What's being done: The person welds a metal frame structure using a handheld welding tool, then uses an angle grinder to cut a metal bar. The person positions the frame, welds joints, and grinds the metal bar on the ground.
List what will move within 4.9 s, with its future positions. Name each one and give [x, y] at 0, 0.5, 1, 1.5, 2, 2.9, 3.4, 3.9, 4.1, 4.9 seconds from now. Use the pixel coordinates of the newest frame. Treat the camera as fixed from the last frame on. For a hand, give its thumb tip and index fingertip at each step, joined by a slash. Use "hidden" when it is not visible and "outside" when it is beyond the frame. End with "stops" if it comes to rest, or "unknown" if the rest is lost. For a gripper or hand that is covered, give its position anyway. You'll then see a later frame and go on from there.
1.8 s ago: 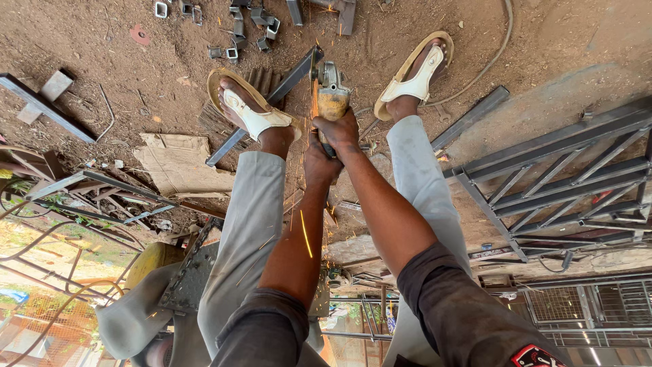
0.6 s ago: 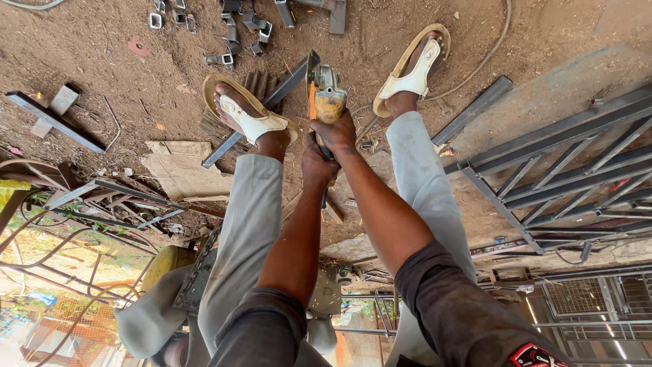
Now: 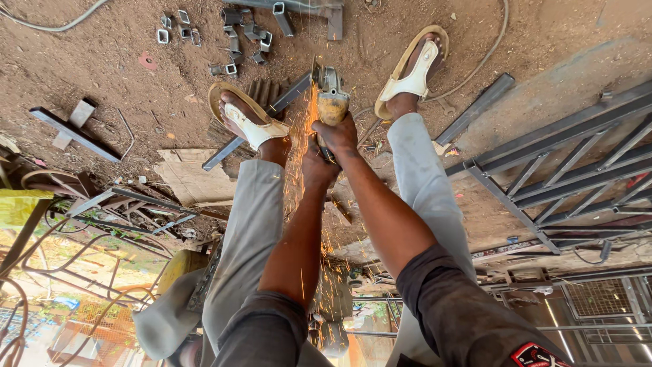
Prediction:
yellow angle grinder with red disc: [331, 108] [330, 116] [330, 113] [331, 114] [331, 116] [331, 117] [331, 118] [329, 120] [328, 124] [325, 111]
right hand: [316, 125]/[328, 113] [314, 131]/[325, 122] [315, 128]/[332, 119] [315, 129]/[328, 118] [315, 131]/[330, 121] [315, 131]/[327, 121] [314, 133]/[331, 122] [314, 134]/[329, 124] [313, 139]/[329, 130] [311, 129]/[329, 119]

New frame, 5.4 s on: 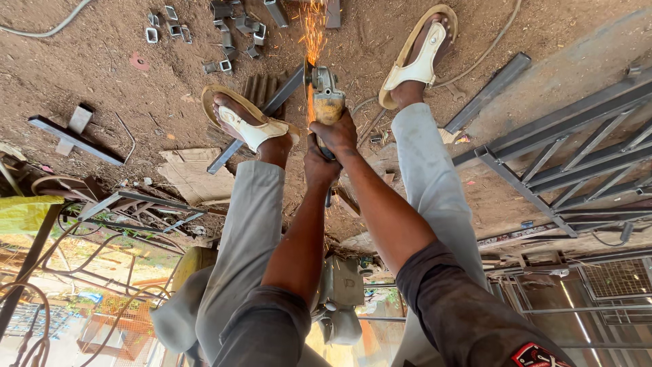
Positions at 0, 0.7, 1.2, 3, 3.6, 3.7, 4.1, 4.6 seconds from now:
yellow angle grinder with red disc: [327, 107] [327, 106] [342, 107] outside outside outside outside outside
left hand: [344, 154]/[312, 135] [344, 148]/[312, 130] [355, 174]/[322, 144] unknown
right hand: [312, 127]/[329, 112] [314, 124]/[332, 111] [329, 126]/[334, 116] unknown

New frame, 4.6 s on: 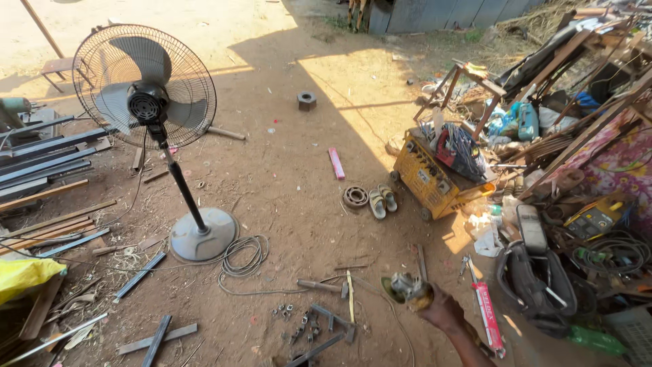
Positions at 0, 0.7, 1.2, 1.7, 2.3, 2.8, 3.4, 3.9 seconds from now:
yellow angle grinder with red disc: [418, 296] [381, 340] [376, 346] [374, 346] [380, 345] [389, 344] [416, 349] [411, 366]
left hand: [316, 331]/[301, 318] [357, 328]/[347, 311] [348, 330]/[349, 328] [342, 323]/[352, 329] [355, 335]/[343, 319] [365, 337]/[351, 319] [401, 342]/[381, 319] outside/[373, 336]
right hand: [417, 312]/[424, 283] [383, 366]/[387, 333] outside/[385, 335] outside/[383, 330] outside/[387, 331] outside/[392, 333] outside/[414, 337] outside/[403, 357]

